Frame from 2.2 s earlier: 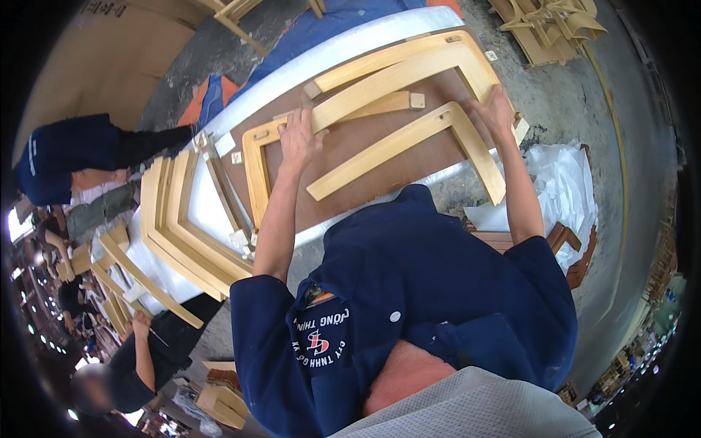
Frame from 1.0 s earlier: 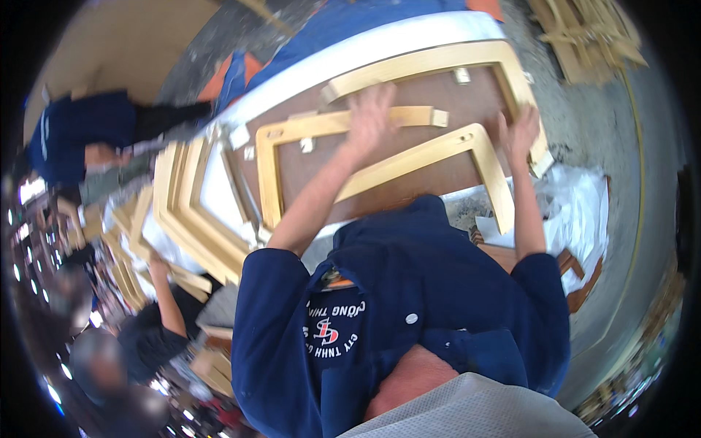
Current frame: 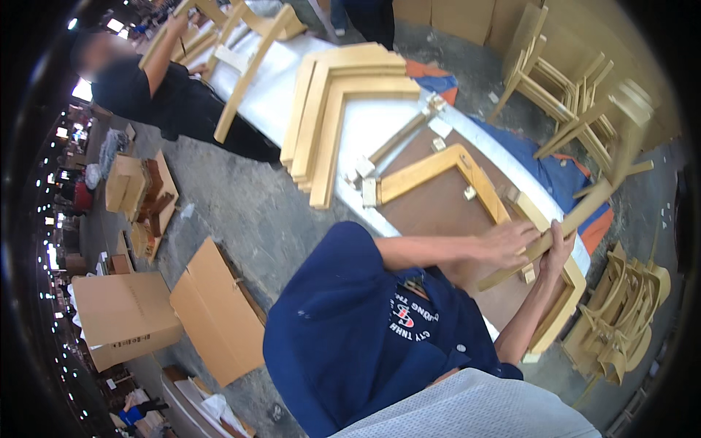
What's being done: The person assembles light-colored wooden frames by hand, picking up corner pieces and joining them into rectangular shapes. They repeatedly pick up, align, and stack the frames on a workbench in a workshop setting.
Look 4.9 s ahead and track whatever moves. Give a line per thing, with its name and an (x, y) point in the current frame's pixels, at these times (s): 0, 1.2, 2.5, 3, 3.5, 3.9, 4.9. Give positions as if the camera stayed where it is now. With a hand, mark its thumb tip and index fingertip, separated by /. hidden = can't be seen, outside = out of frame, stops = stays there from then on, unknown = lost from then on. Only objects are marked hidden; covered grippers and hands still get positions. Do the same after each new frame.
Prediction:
L-shaped light wooden frame piece: (571, 274) (571, 274) (571, 274) (571, 274) (569, 248) (574, 240) (562, 238)
L-shaped light wooden frame piece: (580, 210) (476, 174) (481, 181) stops
wooden gauge stick with taped end blocks: (399, 137) (399, 137) (399, 137) (399, 137) (399, 137) (399, 137) (454, 140)
left hand: (525, 260)/(538, 231) (424, 185)/(418, 155) (527, 228)/(540, 211) (517, 217)/(529, 202) (522, 217)/(533, 209) (535, 223)/(546, 212) (442, 158)/(446, 141)
right hand: (555, 222)/(564, 214) (489, 215)/(504, 198) (503, 285)/(518, 286) (519, 291)/(518, 291) (524, 296)/(522, 295) (550, 289)/(544, 282) (559, 239)/(560, 214)

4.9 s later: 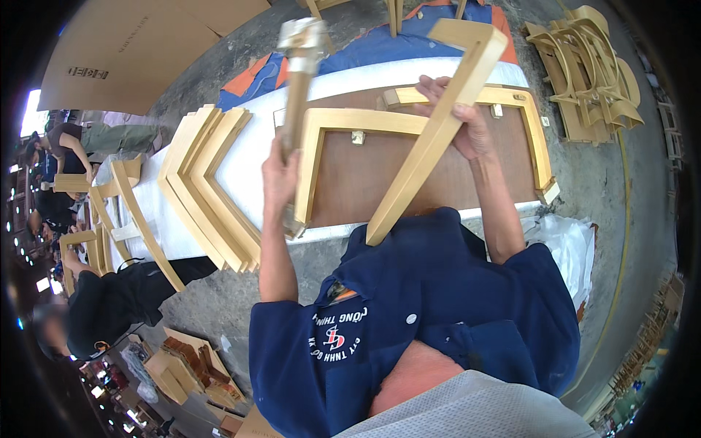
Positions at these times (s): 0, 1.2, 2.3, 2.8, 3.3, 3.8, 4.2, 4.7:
L-shaped light wooden frame piece: (444, 120) (536, 108) (532, 167) (506, 137) (486, 149) (494, 156) (484, 167) (475, 150)
L-shaped light wooden frame piece: (356, 119) (346, 120) (432, 94) (463, 131) (451, 151) (458, 153) (454, 155) (434, 167)
wooden gauge stick with taped end blocks: (294, 126) (502, 126) (518, 161) (482, 138) (466, 153) (476, 151) (469, 153) (452, 151)
left hand: (299, 152)/(288, 135) (340, 119)/(338, 133) outside (502, 52)/(499, 45) (478, 118)/(466, 78) (484, 130)/(467, 83) (480, 176)/(449, 122) (476, 124)/(454, 74)
right hand: (457, 106)/(437, 79) (521, 118)/(536, 93) (566, 138)/(541, 97) (517, 101)/(494, 70) (501, 91)/(480, 71) (505, 99)/(484, 75) (488, 106)/(487, 85) (488, 59)/(480, 48)

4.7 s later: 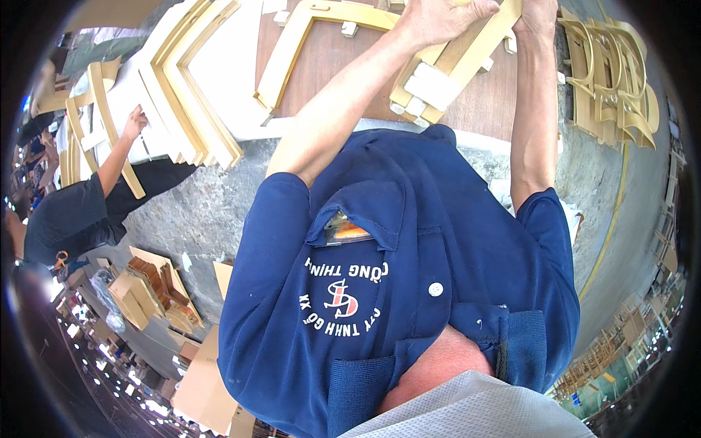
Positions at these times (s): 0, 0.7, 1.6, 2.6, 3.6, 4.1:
L-shaped light wooden frame piece: (489, 39) (474, 10) (283, 3) (177, 46) (174, 88) (174, 88)
L-shaped light wooden frame piece: (436, 44) outside (180, 98) (155, 127) hidden hidden
wooden gauge stick with taped end blocks: (460, 44) (447, 9) (269, 10) (166, 124) (180, 127) (298, 60)
left hand: (495, 7)/outside (354, 3)/outside (173, 107)/(190, 93) (179, 129)/(168, 127) (199, 148)/(185, 140) (301, 84)/(294, 71)
right hand: outside outside outside (170, 48)/(179, 17) (227, 75)/(226, 58) (436, 82)/(454, 75)

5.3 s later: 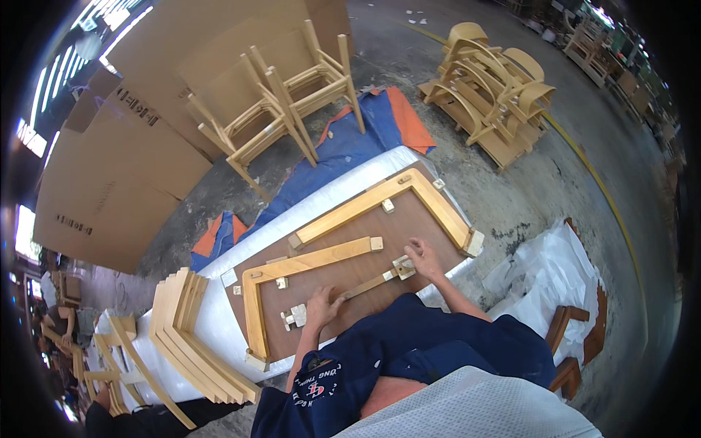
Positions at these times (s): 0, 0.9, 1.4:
left hand: (337, 300)/(331, 289) (251, 338)/(252, 345) (251, 337)/(253, 344)
right hand: (407, 248)/(411, 239) (434, 210)/(454, 197) (436, 208)/(455, 196)

